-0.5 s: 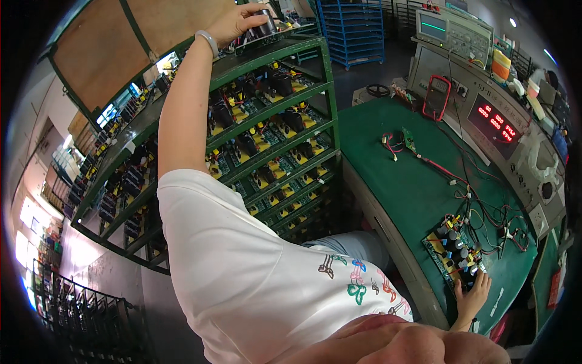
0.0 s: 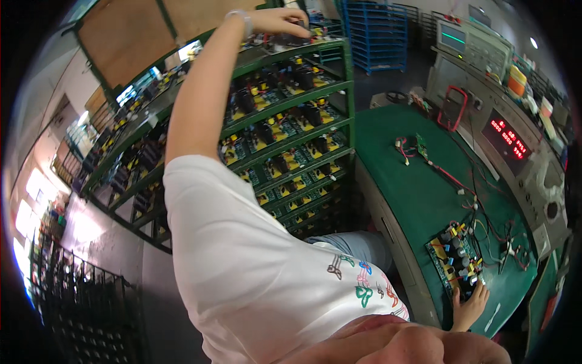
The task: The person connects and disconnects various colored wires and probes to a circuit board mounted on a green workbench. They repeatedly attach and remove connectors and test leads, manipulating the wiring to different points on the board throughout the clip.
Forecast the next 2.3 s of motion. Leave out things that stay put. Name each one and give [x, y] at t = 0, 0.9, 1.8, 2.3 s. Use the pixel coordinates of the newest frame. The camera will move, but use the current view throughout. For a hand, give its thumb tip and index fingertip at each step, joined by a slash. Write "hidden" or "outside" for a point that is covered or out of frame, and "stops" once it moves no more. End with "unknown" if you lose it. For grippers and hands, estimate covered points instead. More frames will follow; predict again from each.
circuit board with black and yellow components: [298, 37] [169, 62] [138, 105] [140, 111]
left hand: [307, 37]/[306, 31] [168, 65]/[170, 60] [141, 112]/[141, 102] [136, 121]/[138, 101]
right hand: [461, 290]/[481, 280] [465, 286]/[484, 276] stops

